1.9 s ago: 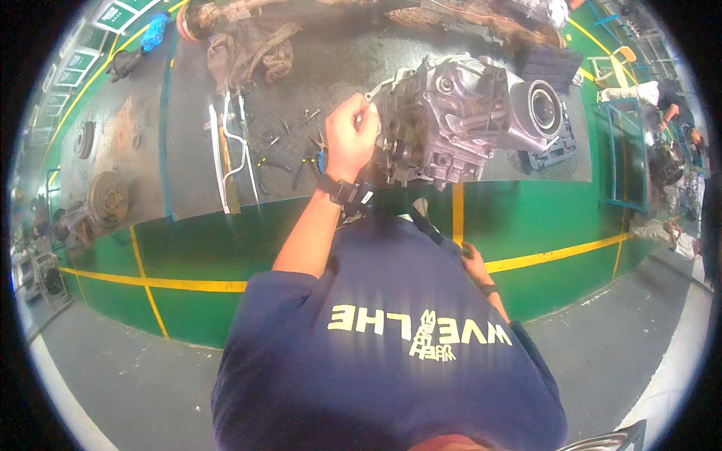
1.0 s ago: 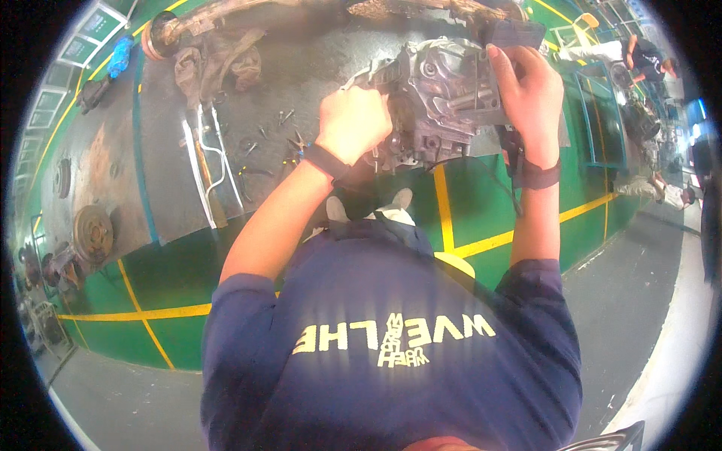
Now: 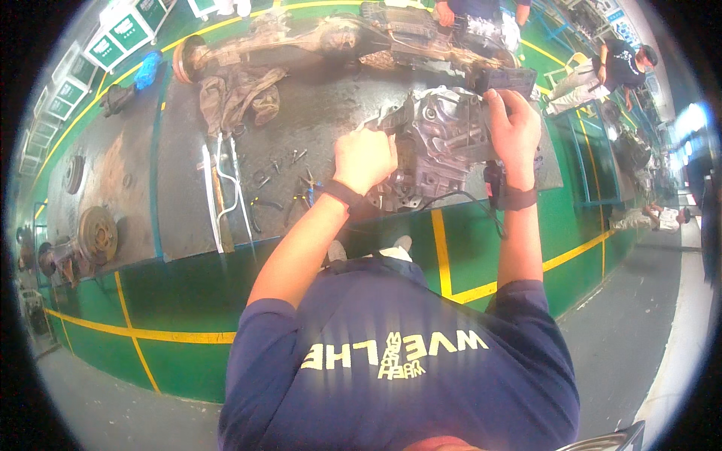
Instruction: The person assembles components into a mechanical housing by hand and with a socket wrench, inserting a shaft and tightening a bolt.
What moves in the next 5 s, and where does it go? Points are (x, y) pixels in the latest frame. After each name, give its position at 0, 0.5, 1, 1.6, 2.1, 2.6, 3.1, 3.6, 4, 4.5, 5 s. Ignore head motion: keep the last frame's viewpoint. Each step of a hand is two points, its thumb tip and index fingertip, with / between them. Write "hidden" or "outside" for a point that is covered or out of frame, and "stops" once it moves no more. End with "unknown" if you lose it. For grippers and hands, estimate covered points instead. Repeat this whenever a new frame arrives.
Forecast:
left hand: (392, 141)/(374, 151) (386, 144)/(369, 154) (363, 138)/(346, 151) (347, 149)/(331, 162) (344, 153)/(330, 167) (344, 154)/(331, 166) (345, 153)/(332, 165) (346, 150)/(332, 162) (352, 144)/(339, 155) (337, 145)/(357, 154) (344, 132)/(360, 162)
right hand: (490, 92)/(491, 96) (487, 96)/(488, 97) (476, 99)/(482, 98) (477, 128)/(474, 116) (480, 131)/(479, 119) (482, 134)/(481, 121) (479, 131)/(478, 120) (480, 132)/(480, 123) (482, 129)/(482, 120) (486, 128)/(502, 97) (505, 127)/(515, 110)

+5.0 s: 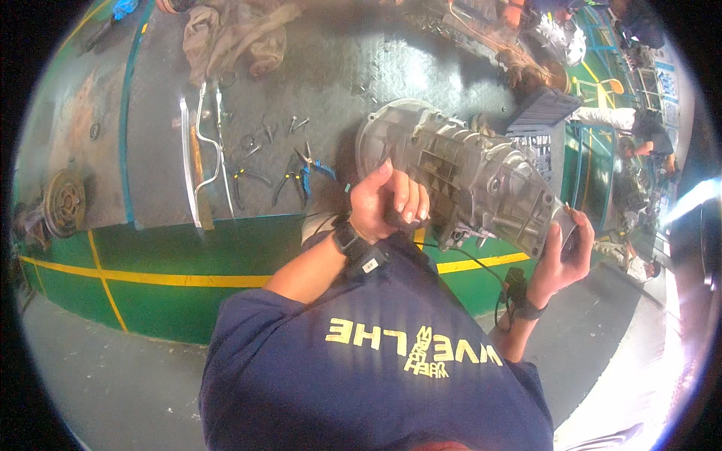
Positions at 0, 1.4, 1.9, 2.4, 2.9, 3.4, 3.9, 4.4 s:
handful of steel bolts: (269, 133) (269, 133) (269, 133) (269, 133) (251, 128) (264, 125) (280, 117) (300, 116)
left hand: (380, 160)/(392, 210) (300, 141)/(320, 160) (264, 179)/(259, 180) (263, 144)/(253, 134) (264, 135)/(258, 130) (270, 129)/(261, 127) (272, 107)/(276, 105) (310, 125)/(299, 114)

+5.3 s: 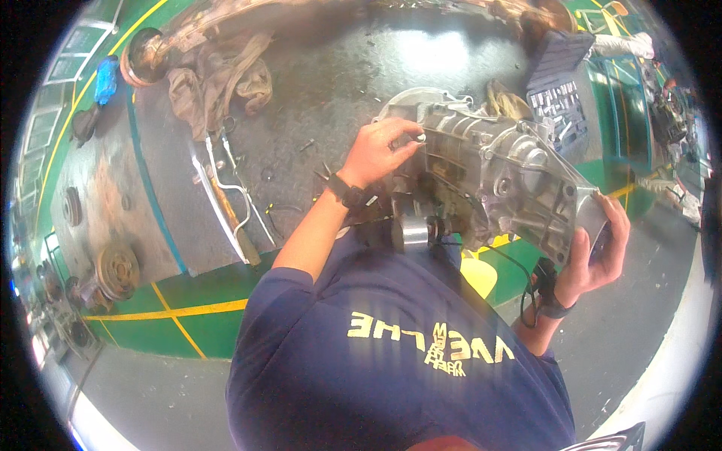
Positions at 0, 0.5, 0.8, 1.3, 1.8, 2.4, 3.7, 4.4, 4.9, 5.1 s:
handful of steel bolts: (408, 139) (420, 141) (418, 140) (397, 99) (447, 101) (450, 106) (408, 141) (400, 153) (400, 162) (397, 153)
left hand: (416, 145)/(416, 129) (420, 153)/(429, 140) (416, 152)/(428, 138) (395, 102)/(405, 91) (443, 104)/(459, 98) (445, 111)/(461, 106) (422, 149)/(415, 142) (411, 158)/(417, 136) (411, 159)/(420, 142) (410, 153)/(415, 133)

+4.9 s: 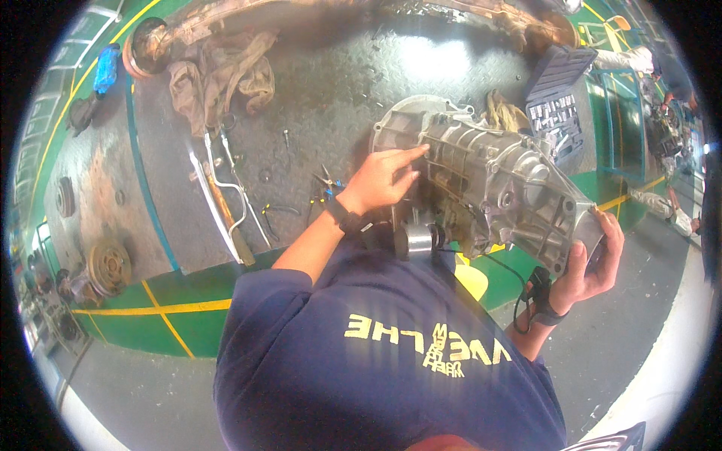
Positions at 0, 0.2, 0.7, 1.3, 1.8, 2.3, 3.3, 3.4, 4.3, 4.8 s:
handful of steel bolts: (404, 170) (401, 162) (410, 154) (412, 156) (411, 153) (370, 171) (526, 293) (526, 290) (400, 300) (400, 301)
left hand: (413, 168)/(423, 152) (413, 162)/(418, 142) (422, 157)/(420, 149) (421, 157)/(424, 145) (420, 157)/(420, 148) (373, 164)/(373, 145) (508, 296)/(519, 269) (508, 295)/(519, 268) (409, 304)/(398, 287) (409, 296)/(399, 281)
right hand: (577, 240)/(602, 215) (579, 240)/(603, 215) (577, 239)/(603, 215) (578, 241)/(603, 215) (577, 239)/(603, 214) (580, 238)/(603, 214) (540, 303)/(539, 291) (540, 301)/(537, 288) (485, 166)/(480, 160) (492, 162)/(491, 151)

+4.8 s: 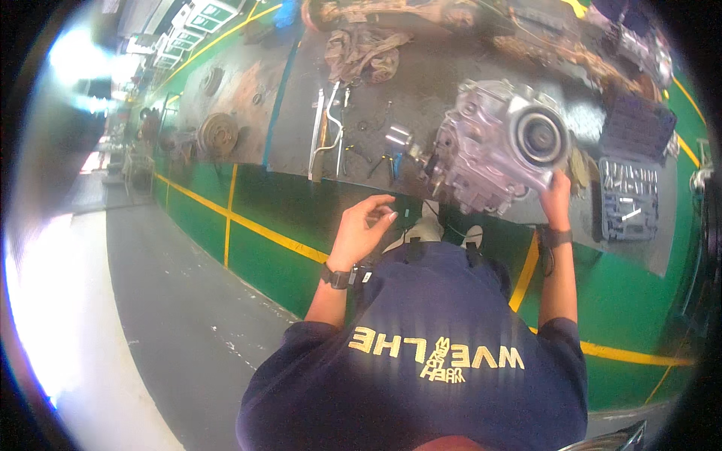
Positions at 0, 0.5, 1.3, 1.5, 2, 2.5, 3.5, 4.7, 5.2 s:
brown rag: (365, 54) (365, 54) (365, 54) (368, 50) (360, 52) (330, 33) (325, 47) stops
handful of steel bolts: (381, 214) (374, 127) hidden hidden hidden hidden hidden (336, 153) (408, 229)
left hand: (391, 215)/(390, 197) (380, 132)/(376, 126) (389, 94)/(387, 91) (389, 78)/(389, 78) (384, 76)/(382, 67) (293, 14)/(290, 15) (332, 124)/(332, 123) (346, 152)/(340, 136) (407, 225)/(402, 211)
right hand: (538, 172)/(540, 163) (562, 222)/(565, 212) (482, 294)/(480, 298) (475, 299)/(472, 302) (469, 288)/(467, 293) (459, 293)/(457, 298) (477, 287)/(474, 291) (564, 253)/(563, 254) (550, 158)/(552, 153)

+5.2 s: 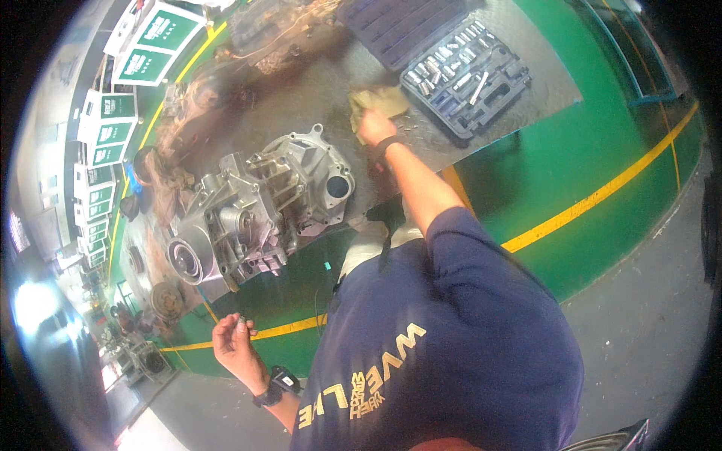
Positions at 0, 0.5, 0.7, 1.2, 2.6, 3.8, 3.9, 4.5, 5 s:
olive-yellow cloth: (378, 107) (340, 128) (353, 132) stops
cranked speed-handle socket wrench: (206, 247) (206, 247) (206, 247) (206, 247) (206, 247) (214, 242) (211, 245) (164, 311) (314, 331)
handful of steel bolts: (243, 327) (275, 287) (304, 276) (320, 253) (273, 297) hidden hidden hidden hidden
left hand: (239, 326)/(230, 321) (280, 296)/(269, 281) (305, 279)/(298, 265) (314, 260)/(305, 248) (276, 294)/(274, 287) (232, 271)/(231, 271) (228, 268)/(229, 269) (197, 359)/(206, 359) (266, 401)/(288, 394)
right hand: (356, 129)/(358, 121) (362, 162)/(364, 140) (349, 212)/(345, 194) (330, 251)/(323, 240) (332, 207)/(328, 195) (379, 235)/(393, 235) (379, 236)/(393, 237) (290, 316)/(293, 317) (317, 370)/(295, 363)

